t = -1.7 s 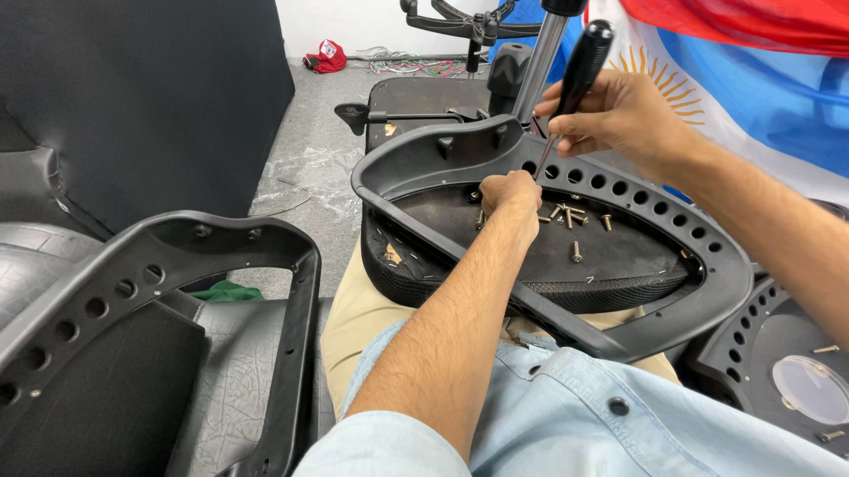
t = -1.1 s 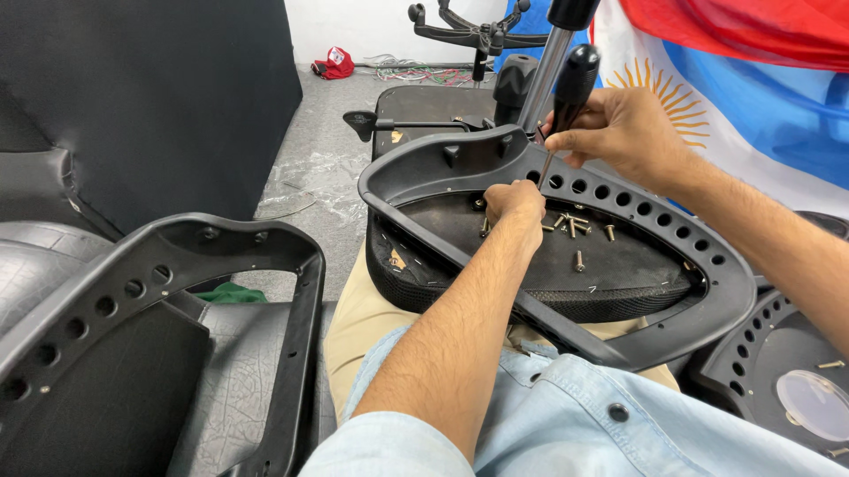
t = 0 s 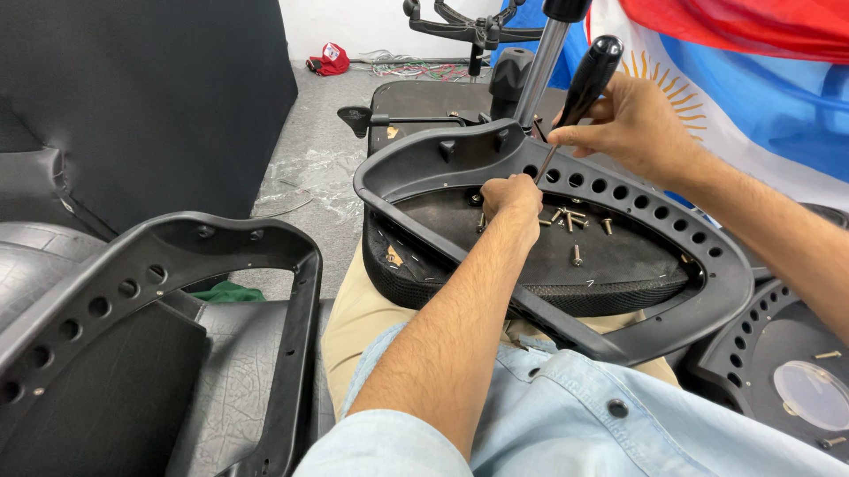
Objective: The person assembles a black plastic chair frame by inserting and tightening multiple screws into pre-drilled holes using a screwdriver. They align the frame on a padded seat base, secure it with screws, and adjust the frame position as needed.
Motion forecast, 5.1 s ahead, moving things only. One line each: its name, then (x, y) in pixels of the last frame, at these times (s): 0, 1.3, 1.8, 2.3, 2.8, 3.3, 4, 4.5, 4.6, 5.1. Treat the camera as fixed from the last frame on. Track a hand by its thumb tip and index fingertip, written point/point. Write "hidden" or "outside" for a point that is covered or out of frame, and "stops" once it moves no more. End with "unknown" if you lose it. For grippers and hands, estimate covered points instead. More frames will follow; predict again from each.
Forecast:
black-handled screwdriver: (578, 101) (599, 102) (583, 98) (588, 99) (602, 103) (749, 68) (734, 205) (610, 217) (569, 240) (545, 245)
black plastic armrest frame with holes: (586, 175) (588, 175) (585, 175) (588, 174) (587, 178) (584, 176) (572, 164) (550, 169) stops
left hand: (516, 175)/(531, 190) (516, 175)/(525, 190) (517, 175)/(529, 191) (516, 174)/(530, 191) (516, 177)/(528, 193) (518, 184)/(513, 186) (501, 156)/(499, 165) (476, 178)/(474, 183) (484, 181)/(483, 188) (506, 206)/(501, 199)
right hand: (557, 136)/(560, 118) (584, 127)/(569, 116) (562, 133)/(564, 119) (577, 138)/(560, 122) (581, 140)/(574, 127) (721, 71)/(724, 86) (690, 218)/(698, 222) (601, 243)/(607, 221) (572, 261)/(569, 232) (559, 264)/(548, 228)

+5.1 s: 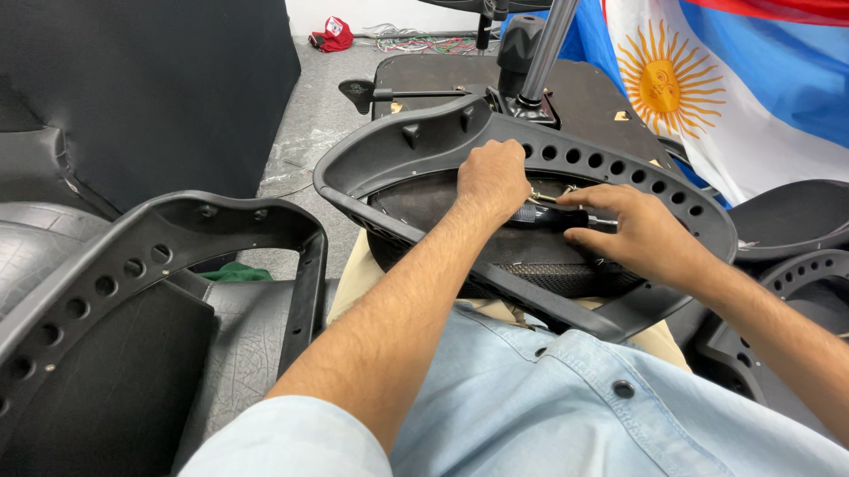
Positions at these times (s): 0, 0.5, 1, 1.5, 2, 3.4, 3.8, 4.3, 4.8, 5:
black-handled screwdriver: (557, 217) (604, 223) stops
small metal screw: hidden (582, 200) (618, 173) (633, 168) (628, 167) (632, 181) hidden hidden hidden (631, 206)
left hand: (516, 181)/(510, 174) (531, 187)/(514, 180) (618, 166)/(609, 180) (583, 177)/(579, 189) (606, 167)/(602, 159) (596, 166)/(596, 166) (606, 175)/(604, 177) (591, 171)/(592, 180) (597, 196)/(597, 186) (601, 194)/(606, 183)
right hand: (571, 239)/(559, 202) (596, 207)/(592, 195) (626, 175)/(621, 167) (644, 174)/(647, 164) (642, 171)/(640, 161) (646, 188)/(645, 175) (633, 235)/(639, 225) (621, 227)/(626, 219) (631, 228)/(633, 221) (640, 211)/(641, 206)

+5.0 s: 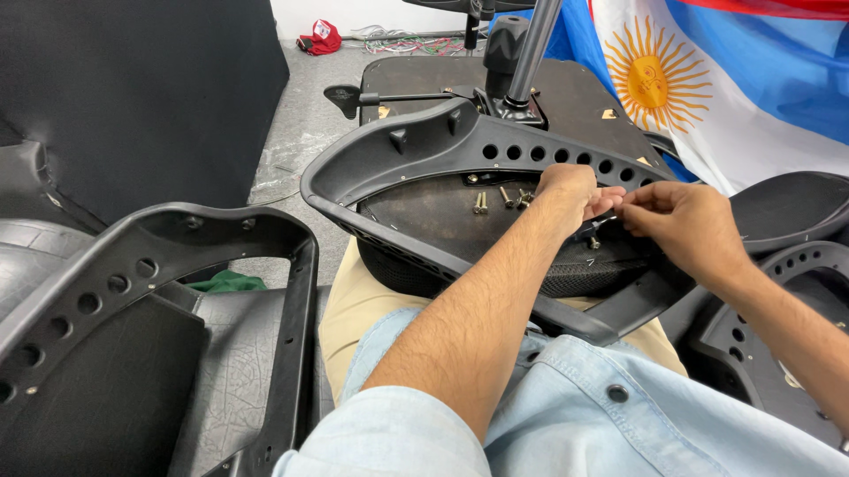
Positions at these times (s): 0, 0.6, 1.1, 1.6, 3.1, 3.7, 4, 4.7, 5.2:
small metal screw: (620, 205) (596, 177) hidden hidden hidden hidden hidden hidden (601, 177)
left hand: (590, 194)/(595, 183) (579, 170)/(593, 184) (584, 182)/(600, 186) (584, 184)/(598, 186) (589, 183)/(601, 187) (589, 184)/(602, 188) (587, 187)/(602, 190) (586, 186)/(601, 189) (593, 186)/(605, 194)
right hand: (628, 210)/(629, 205) (609, 180)/(608, 168) (603, 184)/(599, 174) (605, 181)/(603, 171) (607, 188)/(604, 173) stops

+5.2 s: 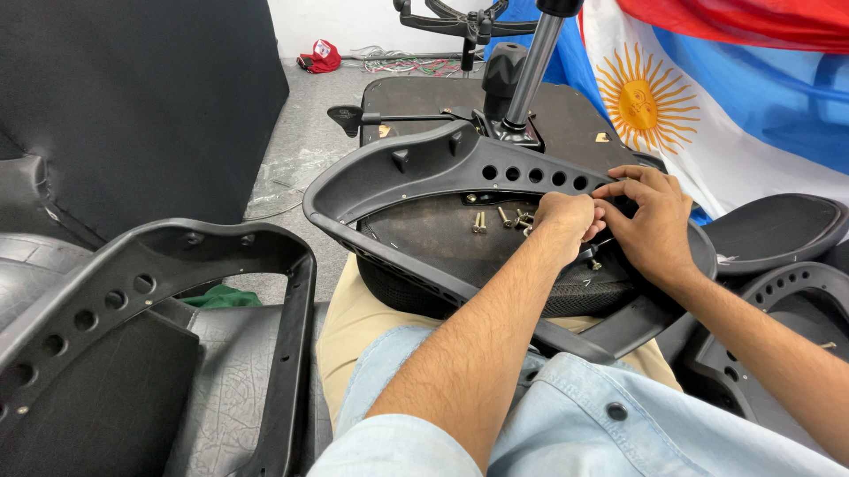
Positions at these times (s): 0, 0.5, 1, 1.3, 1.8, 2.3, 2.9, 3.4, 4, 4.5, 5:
left hand: (586, 206)/(597, 213) (586, 197)/(598, 210) (587, 197)/(598, 212) (588, 195)/(598, 211) (588, 196)/(598, 211) (587, 199)/(597, 214) (582, 192)/(594, 208) (583, 193)/(595, 213) (576, 192)/(589, 213) stops
right hand: (598, 208)/(599, 197) (598, 204)/(599, 196) (599, 203)/(602, 195) (600, 204)/(601, 195) (600, 202)/(614, 183) (598, 200)/(601, 184) (595, 198)/(594, 188) (593, 201)/(600, 180) (593, 206)/(591, 194) stops

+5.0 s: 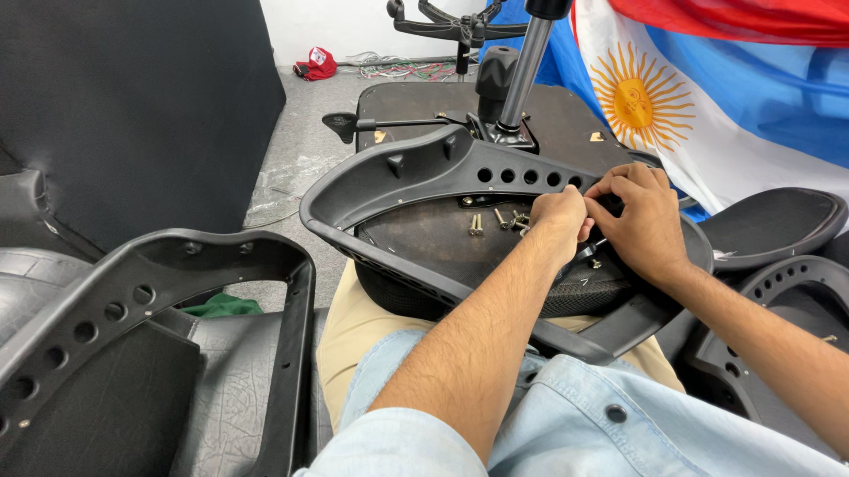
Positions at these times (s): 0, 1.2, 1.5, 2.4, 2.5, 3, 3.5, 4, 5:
black-handled screwdriver: (584, 253) (584, 253) (570, 265) (685, 147) (702, 139) (689, 147) (690, 139) (700, 128) (698, 117)
left hand: (568, 190)/(582, 210) (569, 190)/(582, 209) (570, 190)/(581, 211) (582, 199)/(584, 207) (583, 199)/(585, 206) (586, 194)/(588, 207) (583, 195)/(588, 208) stops
right hand: (587, 205)/(593, 197) (598, 202)/(602, 189) (585, 275)/(572, 249) (661, 182)/(662, 154) (669, 171)/(680, 141) (651, 170)/(653, 151) (654, 162)/(666, 141) (669, 151)/(679, 126) (662, 139)/(670, 117)

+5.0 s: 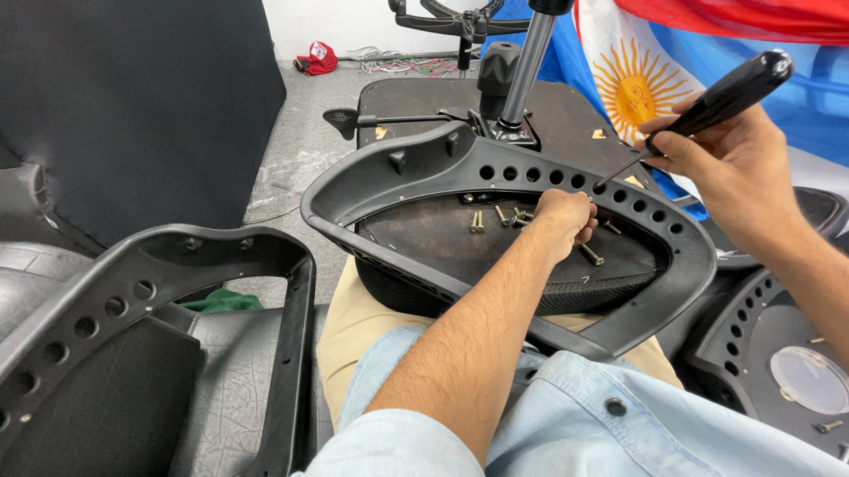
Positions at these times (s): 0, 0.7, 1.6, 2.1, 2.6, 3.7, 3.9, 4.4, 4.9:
black-handled screwdriver: (700, 115) (689, 123) (691, 118) (681, 105) (663, 102) (646, 109) (652, 104) (651, 105) (663, 103)
right hand: (664, 137)/(673, 116) (658, 147)/(664, 130) (657, 140)/(663, 123) (644, 130)/(650, 114) (648, 133)/(634, 115) (622, 148)/(617, 136) (620, 144)/(628, 124) (631, 142)/(621, 128) (643, 135)/(628, 122)

